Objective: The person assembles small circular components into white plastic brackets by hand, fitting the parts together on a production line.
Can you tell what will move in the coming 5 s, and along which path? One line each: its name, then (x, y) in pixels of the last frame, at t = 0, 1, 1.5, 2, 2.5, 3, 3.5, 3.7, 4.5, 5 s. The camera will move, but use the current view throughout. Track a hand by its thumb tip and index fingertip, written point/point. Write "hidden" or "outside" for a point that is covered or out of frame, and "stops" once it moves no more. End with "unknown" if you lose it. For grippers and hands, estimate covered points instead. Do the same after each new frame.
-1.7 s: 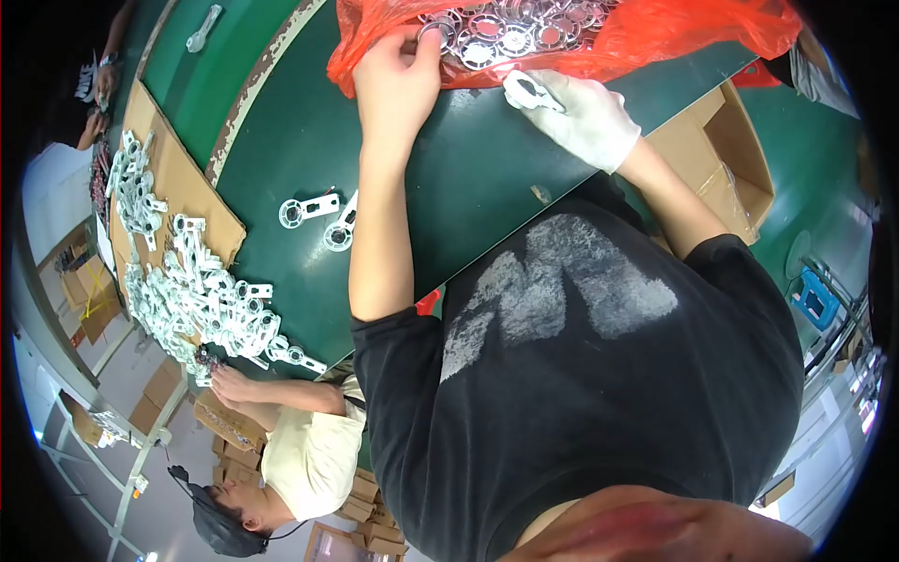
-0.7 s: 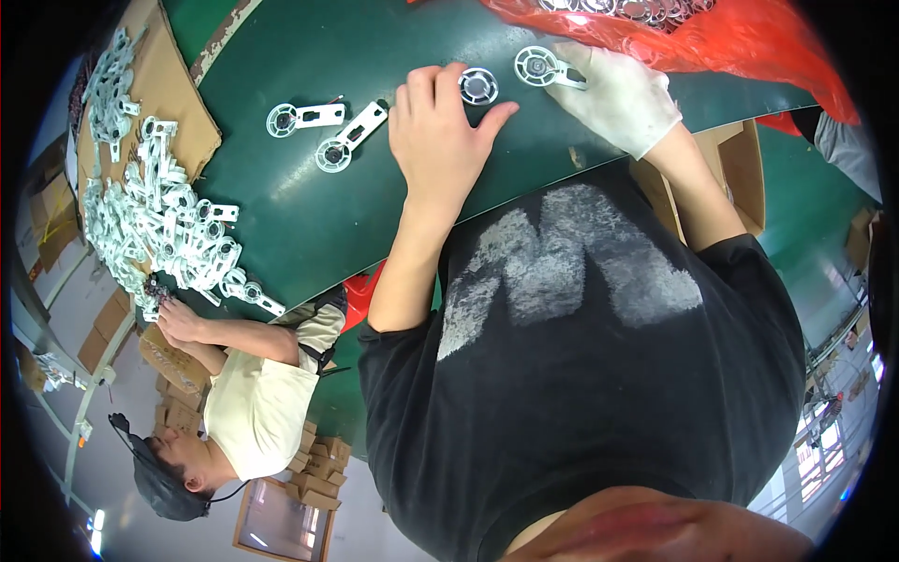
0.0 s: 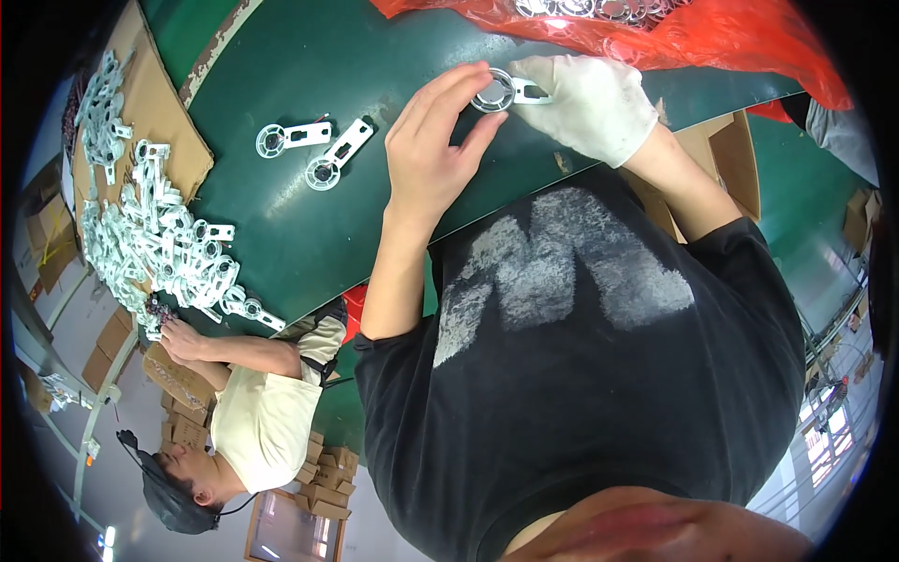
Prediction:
white plastic bracket: (510, 91) (501, 93) outside hidden hidden hidden hidden hidden hidden hidden
round chrome ring cover: (492, 90) (496, 101) outside hidden hidden hidden hidden hidden hidden hidden
white plastic bracket: (339, 155) (339, 155) (339, 155) (339, 155) (327, 167) (392, 132) (423, 104) (426, 95) (458, 131) (470, 143)
round chrome ring cover: hidden hidden hidden hidden (291, 175) (375, 137) (446, 127) (448, 126) (445, 124) (477, 132)
left hand: (501, 113)/(489, 78) (506, 106)/(505, 75) outside outside (284, 178)/(275, 161) (361, 135)/(352, 135) (460, 152)/(418, 120) (471, 138)/(436, 105) (492, 140)/(439, 96) (514, 169)/(471, 110)
right hand: (518, 92)/(512, 67) (485, 125)/(492, 97) (516, 88)/(506, 67) (502, 90)/(492, 72) (379, 155)/(355, 141) (447, 120)/(427, 95) (463, 100)/(448, 74) (471, 89)/(449, 67) (494, 135)/(480, 107) (469, 156)/(477, 143)

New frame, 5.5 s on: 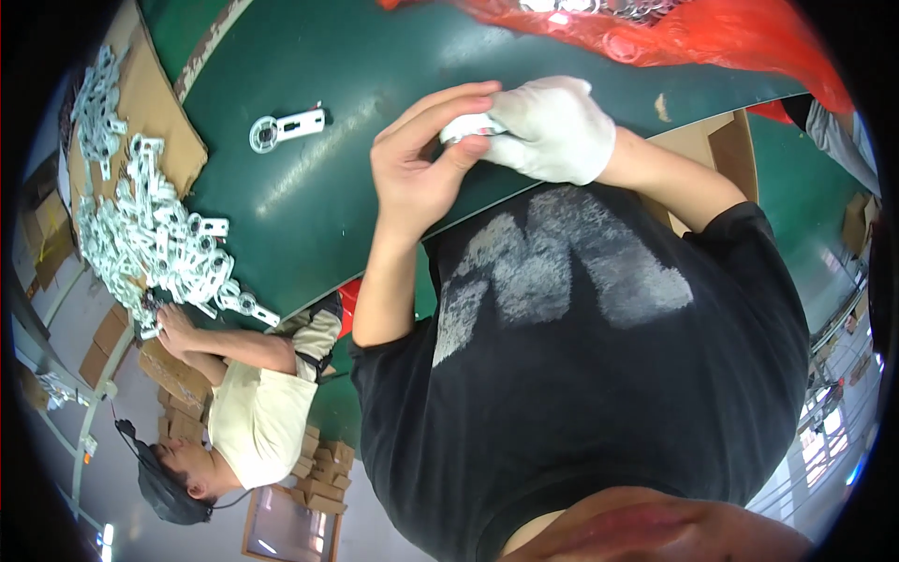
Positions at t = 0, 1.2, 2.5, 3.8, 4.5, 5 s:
white plastic bracket: (285, 129) (501, 70) (494, 98) outside hidden hidden
round chrome ring cover: hidden hidden (472, 95) (200, 18) hidden hidden
bunch of white plastic brackets: hidden hidden hidden hidden (209, 279) (233, 209)
left hand: (494, 137)/(487, 97) (477, 62)/(469, 34) (481, 121)/(469, 68) (186, 13)/(193, 6) (205, 283)/(193, 306) (250, 205)/(230, 218)
right hand: (468, 144)/(483, 114) (503, 82)/(496, 50) (505, 107)/(506, 75) (514, 87)/(507, 60) (542, 66)/(532, 53) (542, 60)/(533, 46)

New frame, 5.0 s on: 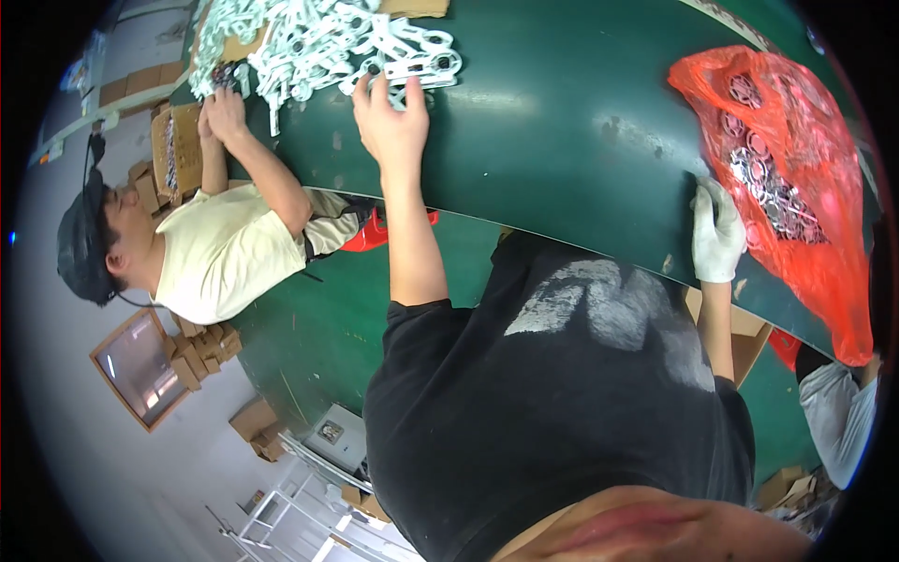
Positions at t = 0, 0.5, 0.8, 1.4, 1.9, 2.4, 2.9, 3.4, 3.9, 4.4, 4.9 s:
bunch of white plastic brackets: (412, 67) (540, 52) stops
white plastic bracket: hidden (487, 76) (478, 104) (726, 215) (710, 203) (676, 192) (666, 193) (670, 201) (670, 198) (649, 81) outside
round chrome ring cover: hidden hidden hidden (716, 112) (694, 146) (624, 146) (656, 177) (659, 185) (661, 204) (625, 57) outside
white plastic bracket: hidden (595, 29) (595, 29) (595, 29) (595, 29) (595, 29) (595, 29) (595, 29) (595, 29) (583, 22) (574, 16)
left hand: (418, 79)/(386, 72) (484, 71)/(479, 39) (489, 97)/(466, 76) (714, 137)/(725, 118) (705, 162)/(719, 142) (633, 173)/(628, 123) (657, 204)/(670, 160) (659, 210)/(682, 172) (674, 222)/(698, 192) (644, 41)/(644, 34) (582, 26)/outside
right hand: (699, 193)/(700, 180) (695, 196)/(695, 183) (694, 193)/(692, 181) (739, 214)/(720, 202) (711, 216)/(727, 199) (677, 204)/(691, 186) (674, 204)/(684, 185) (672, 211)/(678, 192) (660, 208)/(661, 185) (663, 209)/(671, 186) (661, 201)/(659, 185)

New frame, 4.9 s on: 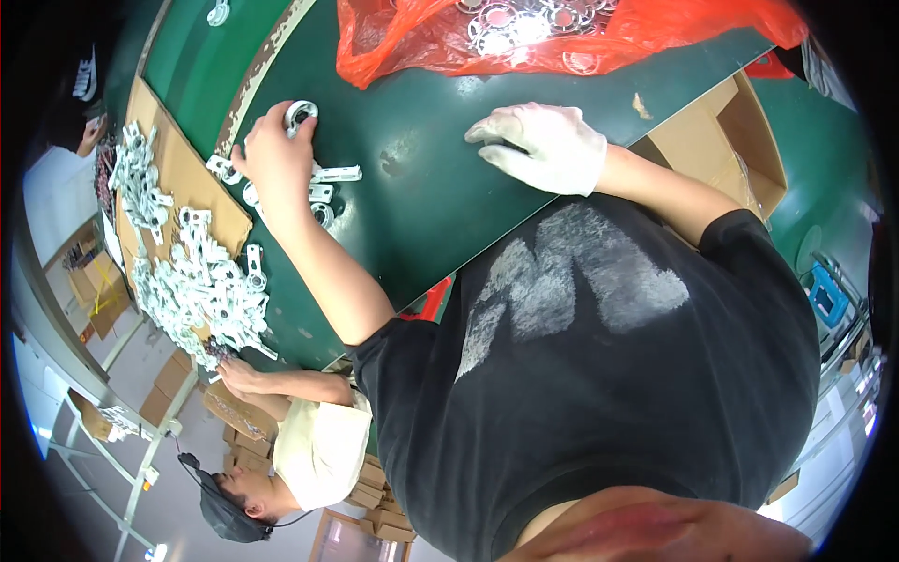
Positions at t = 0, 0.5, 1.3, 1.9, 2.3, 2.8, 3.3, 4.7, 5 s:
white plastic bracket: (298, 119) (534, 75) (514, 115) (486, 156) (486, 155) (475, 142) (433, 161) (200, 23) (200, 23)
round chrome ring cover: hidden hidden (469, 129) (466, 158) (468, 155) (474, 149) (417, 162) (202, 9) (202, 9)
white plastic bracket: (260, 144) (260, 144) (260, 144) (260, 144) (260, 144) (260, 144) (260, 144) (543, 101) (539, 120)
left hand: (309, 118)/(286, 104) (523, 69)/(495, 48) (518, 134)/(451, 115) (504, 170)/(468, 125) (500, 162)/(458, 131) (503, 166)/(471, 119) (422, 142)/(425, 123) outside (479, 3)/outside
right hand: (490, 151)/(479, 137) (509, 102)/(505, 71) (527, 135)/(526, 114) (510, 162)/(498, 138) (516, 162)/(499, 134) (478, 162)/(482, 147) (477, 153)/(482, 138) (542, 120)/(552, 102) (542, 135)/(557, 120)

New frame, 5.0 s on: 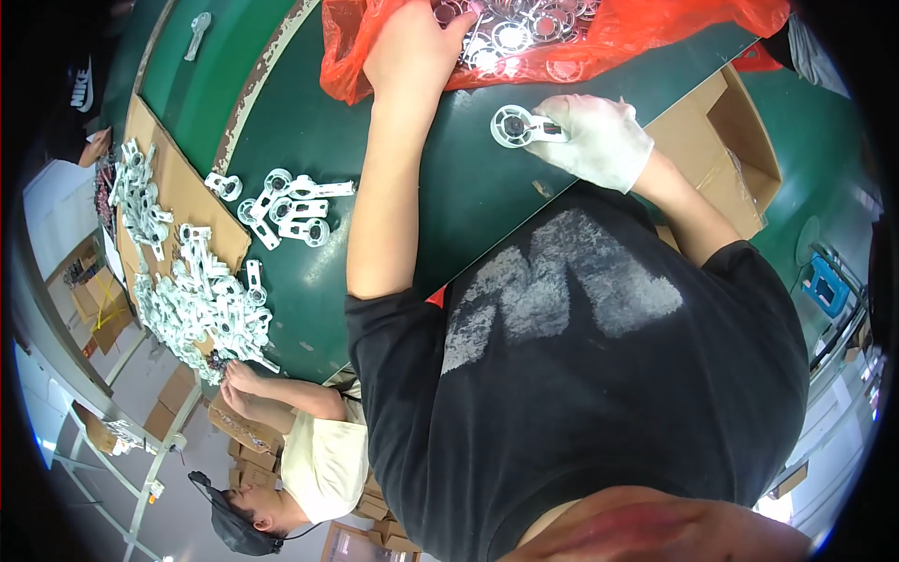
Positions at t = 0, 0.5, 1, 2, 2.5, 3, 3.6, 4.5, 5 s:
white plastic bracket: (527, 128) (500, 125) (460, 159) (453, 182) (460, 181) (354, 169) (198, 78) stops
round chrome ring cover: (452, 14) (450, 130) (430, 171) (430, 188) (454, 192) (320, 177) (171, 94) stops
white plastic bracket: (270, 192) (270, 192) (270, 192) (270, 192) (270, 192) (262, 190) (254, 186) (543, 98) (496, 108)
round chrome ring cover: hidden hidden hidden hidden hidden hidden hidden (398, 16) (470, 109)
left hand: (465, 15)/(424, 9) (481, 127)/(468, 80) (480, 171)/(447, 128) (478, 186)/(450, 157) (494, 186)/(475, 144) (328, 143)/(329, 129) (259, 187)/(248, 170) (424, 21)/(387, 5) (489, 112)/(454, 85)
right hand: (530, 142)/(545, 127) (519, 132)/(528, 115) (500, 156)/(505, 138) (482, 183)/(498, 174) (477, 197)/(482, 176) (474, 167)/(469, 140) (476, 155)/(466, 146) (527, 116)/(533, 87) (499, 124)/(509, 104)

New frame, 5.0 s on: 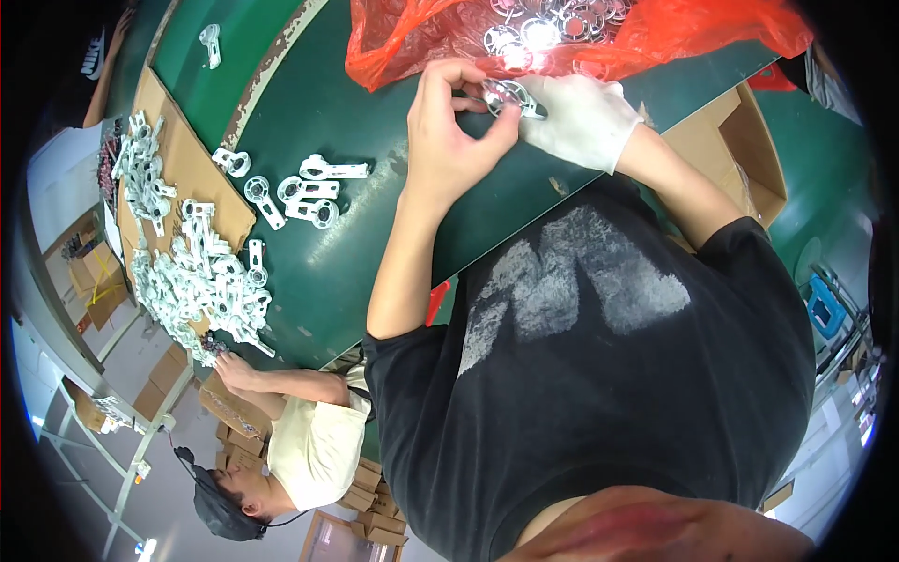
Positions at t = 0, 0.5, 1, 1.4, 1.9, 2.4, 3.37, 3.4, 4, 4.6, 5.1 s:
white plastic bracket: (520, 101) (497, 129) (509, 144) (499, 144) (503, 150) (407, 134) (190, 57) (190, 57) (190, 57) (190, 57) hidden
round chrome ring cover: (500, 97) (471, 133) (484, 145) (495, 154) (504, 158) (374, 142) (196, 51) (196, 51) (196, 51) (196, 51) hidden
white plastic bracket: (333, 169) (333, 169) (333, 169) (333, 169) (333, 169) (391, 133) (509, 80) (519, 76) (557, 77) (556, 6) (536, 41)
round chrome ring cover: hidden hidden hidden hidden hidden hidden hidden hidden hidden (495, 13) (449, 94)
left hand: (511, 105)/(478, 75) (496, 147)/(482, 99) (509, 169)/(512, 122) (518, 159)/(511, 115) (523, 162)/(513, 128) (395, 116)/(393, 97) (464, 58)/(464, 37) (460, 30)/(460, 7) outside (492, 13)/outside (465, 99)/(460, 67)
right hand: (520, 117)/(529, 99) (510, 139)/(514, 117) (497, 161)/(523, 174) (500, 170)/(491, 144) (506, 165)/(506, 141) (500, 138)/(489, 106) (515, 112)/(514, 88) (525, 105)/(526, 85) (552, 102)/(555, 86) (544, 34)/(544, 28) (533, 73)/(533, 70)

